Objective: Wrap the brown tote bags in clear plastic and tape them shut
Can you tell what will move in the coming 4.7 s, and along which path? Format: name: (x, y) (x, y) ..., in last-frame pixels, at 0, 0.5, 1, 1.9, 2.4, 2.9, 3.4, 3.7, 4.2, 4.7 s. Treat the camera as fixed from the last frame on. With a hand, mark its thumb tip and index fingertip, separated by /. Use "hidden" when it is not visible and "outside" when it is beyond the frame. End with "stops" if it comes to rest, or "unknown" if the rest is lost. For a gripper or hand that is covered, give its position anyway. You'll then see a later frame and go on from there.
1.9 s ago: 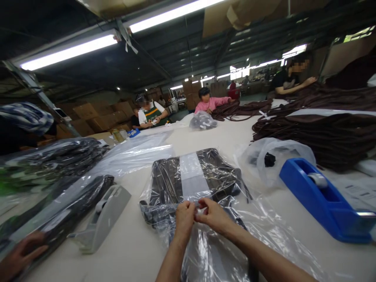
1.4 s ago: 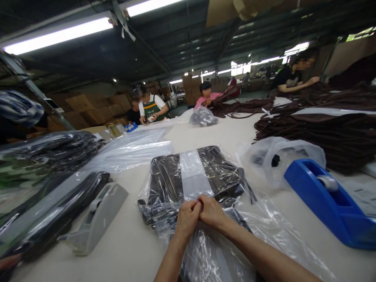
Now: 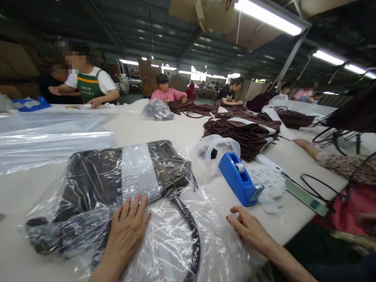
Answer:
brown tote bag in clear plastic: (132, 208) (137, 214) (137, 215) (134, 216) (137, 218) (137, 213) (132, 211) (132, 213) (135, 215) (136, 217)
left hand: (146, 215)/(146, 198) (147, 215)/(146, 198) (147, 215)/(146, 198) (147, 215)/(146, 197) (146, 215)/(146, 198) (140, 220)/(145, 199) (141, 217)/(145, 199) (141, 216)/(145, 199) (139, 214)/(148, 199) (140, 230)/(146, 200)
right hand: (230, 217)/(230, 214) (247, 237)/(244, 233) (253, 271)/(243, 244) (264, 257)/(252, 248) (248, 233)/(239, 232) (146, 223)/(142, 230) (133, 236)/(126, 246) (132, 233)/(129, 237) (130, 241)/(128, 248) (132, 239)/(134, 228)

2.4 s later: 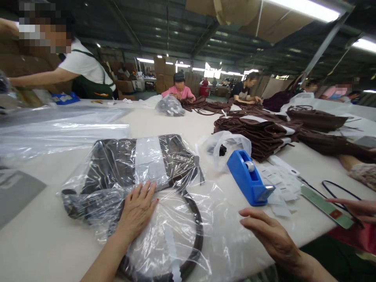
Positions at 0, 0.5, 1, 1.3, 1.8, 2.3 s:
left hand: (155, 200)/(155, 185) (149, 203)/(154, 185) (150, 201)/(154, 185) (150, 199)/(154, 185) (149, 197)/(157, 186) (149, 211)/(155, 187)
right hand: (252, 227)/(242, 224) (155, 205)/(150, 211) (143, 214)/(137, 222) (142, 211)/(139, 214) (140, 219)/(139, 225) (142, 218)/(144, 209)

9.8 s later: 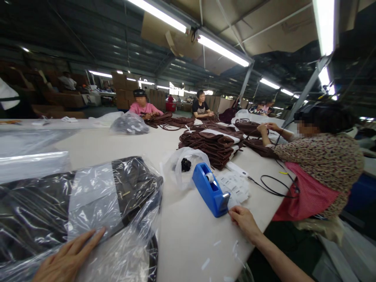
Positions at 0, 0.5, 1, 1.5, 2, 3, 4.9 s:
brown tote bag in clear plastic: hidden (77, 251) (62, 252) (76, 242) (75, 241) (71, 240) hidden
strip of clear tape: (228, 210) (164, 241) (70, 242) (81, 230) (96, 220) (84, 231) hidden
right hand: (229, 210)/(231, 217) (165, 244)/(173, 252) (81, 239)/(78, 248) (88, 229)/(90, 231) (97, 223)/(103, 215) (90, 233)/(91, 232) (222, 186)/(223, 194)

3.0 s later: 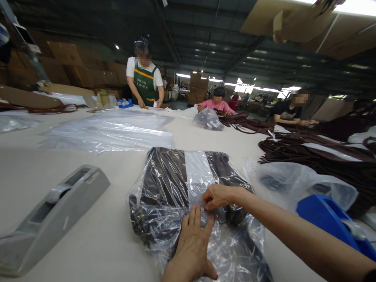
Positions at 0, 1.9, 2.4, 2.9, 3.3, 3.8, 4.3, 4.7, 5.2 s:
brown tote bag in clear plastic: (197, 208) hidden hidden (198, 198) (202, 216) (198, 211) (198, 206) (198, 212) (201, 218)
strip of clear tape: hidden outside outside outside (288, 250) (197, 209) (190, 203) (184, 212) hidden
right hand: (209, 210)/(208, 210) outside outside outside (296, 254)/(292, 262) (203, 211)/(201, 214) (192, 209)/(193, 197) (185, 213)/(185, 216) (223, 223)/(213, 220)

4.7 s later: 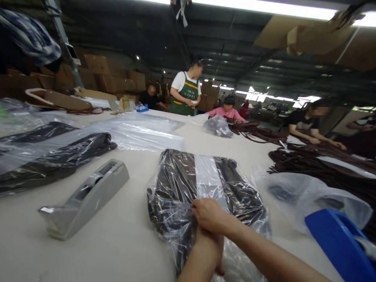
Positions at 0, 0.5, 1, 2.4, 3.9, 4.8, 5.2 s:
brown tote bag in clear plastic: (206, 210) (209, 216) (212, 216) (211, 207) (211, 220) (208, 208) (216, 229)
strip of clear tape: hidden hidden hidden outside (220, 221) hidden hidden
left hand: (219, 277)/(223, 222) (223, 277)/(221, 214) (227, 277)/(220, 218) (218, 258)/(214, 225) (230, 272)/(217, 228) (213, 250)/(213, 225) (227, 272)/(218, 228)
right hand: (195, 209)/(194, 211) (229, 221)/(219, 218) (227, 225)/(218, 217) outside (225, 224)/(225, 228) (240, 219)/(235, 219) outside

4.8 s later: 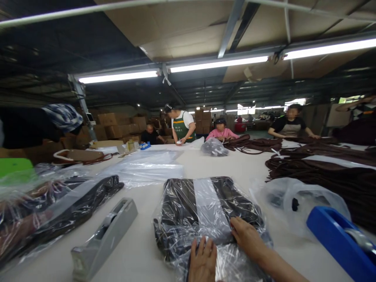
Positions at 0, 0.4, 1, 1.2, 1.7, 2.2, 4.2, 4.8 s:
brown tote bag in clear plastic: (209, 227) (216, 244) (216, 242) (215, 242) (214, 245) (215, 245) (215, 235) (213, 243)
strip of clear tape: hidden hidden hidden hidden hidden hidden outside (224, 257)
left hand: (220, 270)/(216, 245) outside/(219, 245) (216, 269)/(216, 251) outside/(224, 278) (216, 279)/(215, 258) outside outside outside
right hand: (235, 231)/(232, 232) outside outside/(235, 281) (239, 281)/(226, 260) (228, 264)/(228, 266) (225, 263)/(225, 265) outside (229, 266)/(234, 268)

